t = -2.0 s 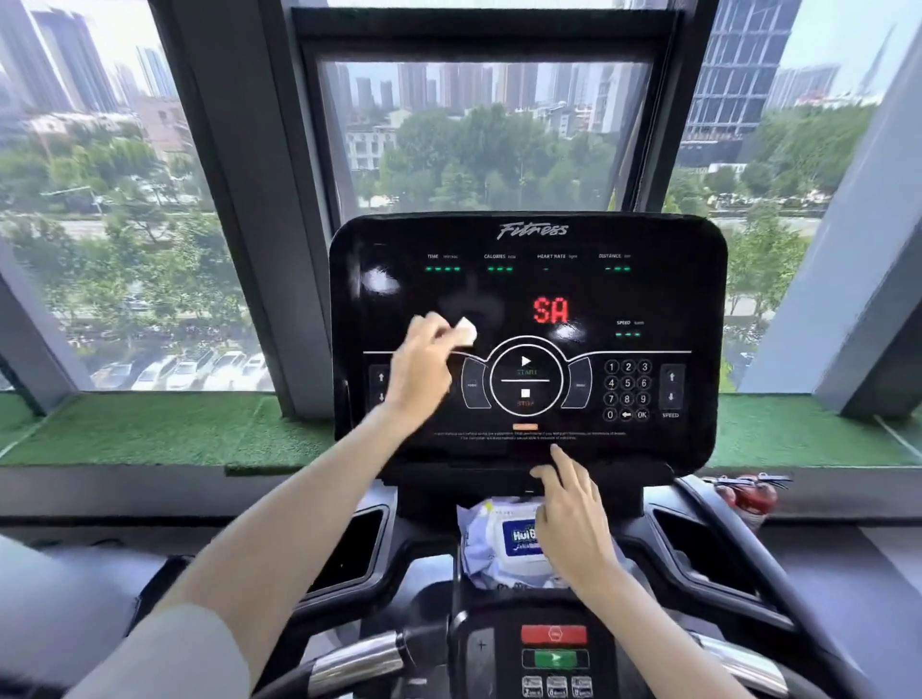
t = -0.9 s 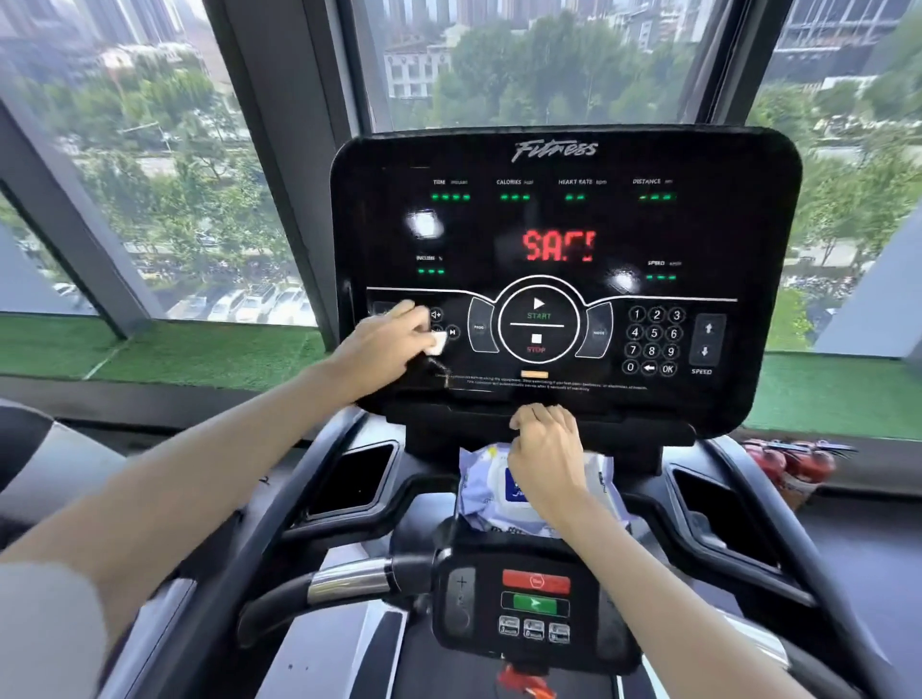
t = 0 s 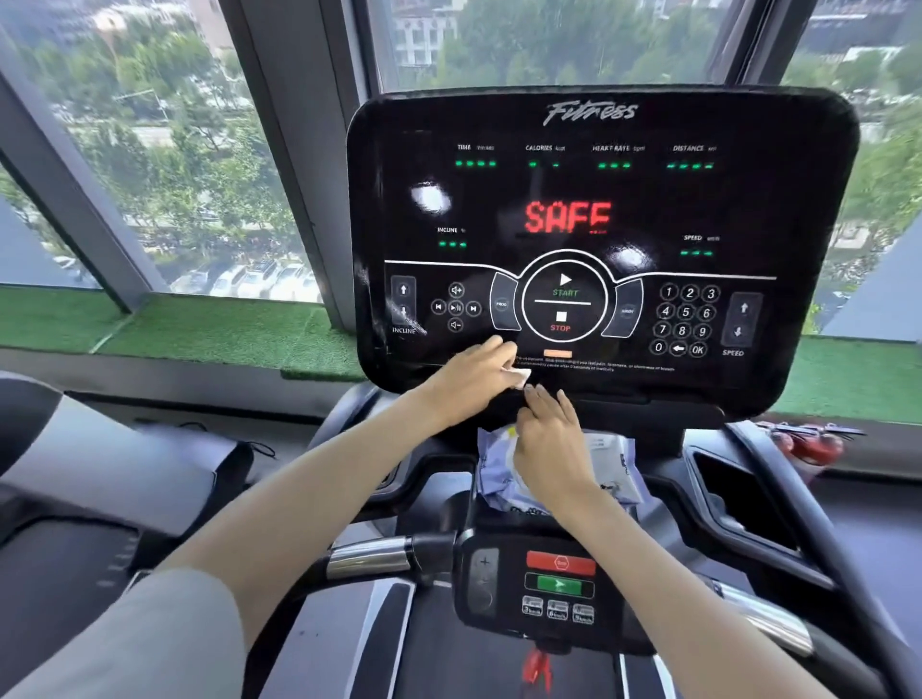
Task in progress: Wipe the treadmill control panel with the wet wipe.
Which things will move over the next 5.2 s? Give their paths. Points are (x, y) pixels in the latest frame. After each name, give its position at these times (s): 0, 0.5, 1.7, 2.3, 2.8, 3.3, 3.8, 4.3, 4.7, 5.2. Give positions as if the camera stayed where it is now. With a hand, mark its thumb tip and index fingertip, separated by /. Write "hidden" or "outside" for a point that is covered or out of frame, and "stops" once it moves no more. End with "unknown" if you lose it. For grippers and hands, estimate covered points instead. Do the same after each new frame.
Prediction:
white wet wipe: (516, 378) (430, 368) (382, 381) (374, 381) (384, 386) (387, 339) (402, 307) (377, 354) (532, 367) (472, 369)
left hand: (481, 381)/(510, 383) (418, 375)/(430, 369) (350, 368)/(351, 366) (374, 364)/(364, 368) (388, 390)/(396, 374) (361, 358)/(380, 350) (375, 325)/(393, 312) (352, 370)/(367, 365) (508, 378)/(514, 385) (438, 376)/(453, 379)
right hand: (541, 454)/(532, 436) (499, 444)/(490, 430) (417, 374)/(406, 366) (384, 378)/(389, 376) (401, 380)/(402, 375) (455, 403)/(446, 380) (483, 429)/(470, 394) (502, 416)/(489, 383) (535, 435)/(526, 400) (514, 434)/(510, 397)

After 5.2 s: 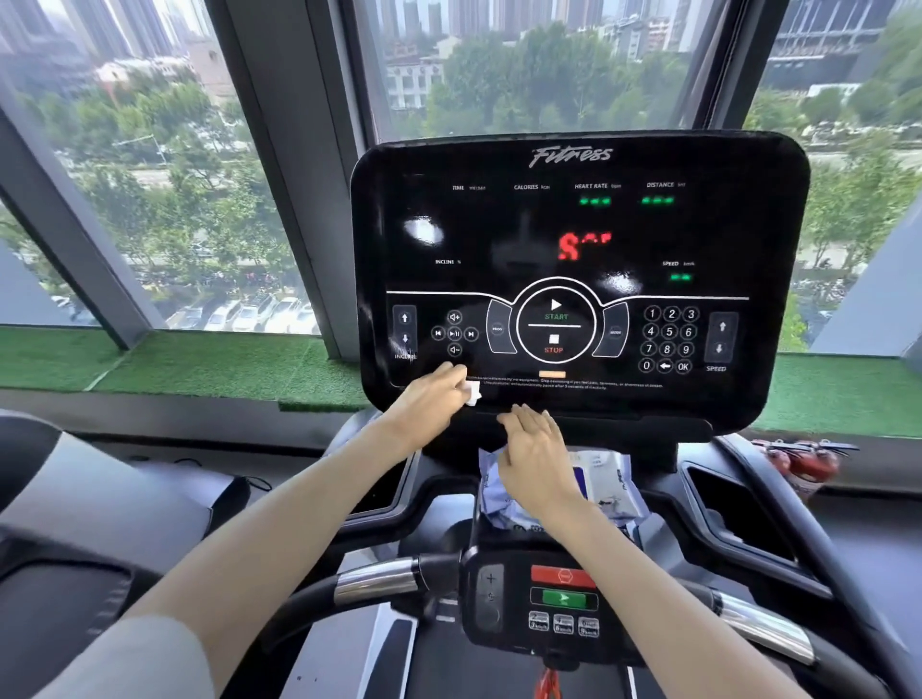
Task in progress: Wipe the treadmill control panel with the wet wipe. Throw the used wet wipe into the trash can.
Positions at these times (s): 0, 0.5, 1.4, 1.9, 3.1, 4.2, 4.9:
white wet wipe: (471, 391) (395, 387) (391, 376) (388, 370) (424, 397) hidden hidden
left hand: (438, 399)/(453, 401) (361, 403)/(372, 407) (328, 392)/(340, 392) (370, 377)/(375, 378) (398, 397)/(421, 379) unknown
right hand: (513, 452)/(508, 417) (439, 438)/(429, 398) (433, 449)/(421, 417) (437, 444)/(421, 406) (463, 439)/(458, 407) unknown

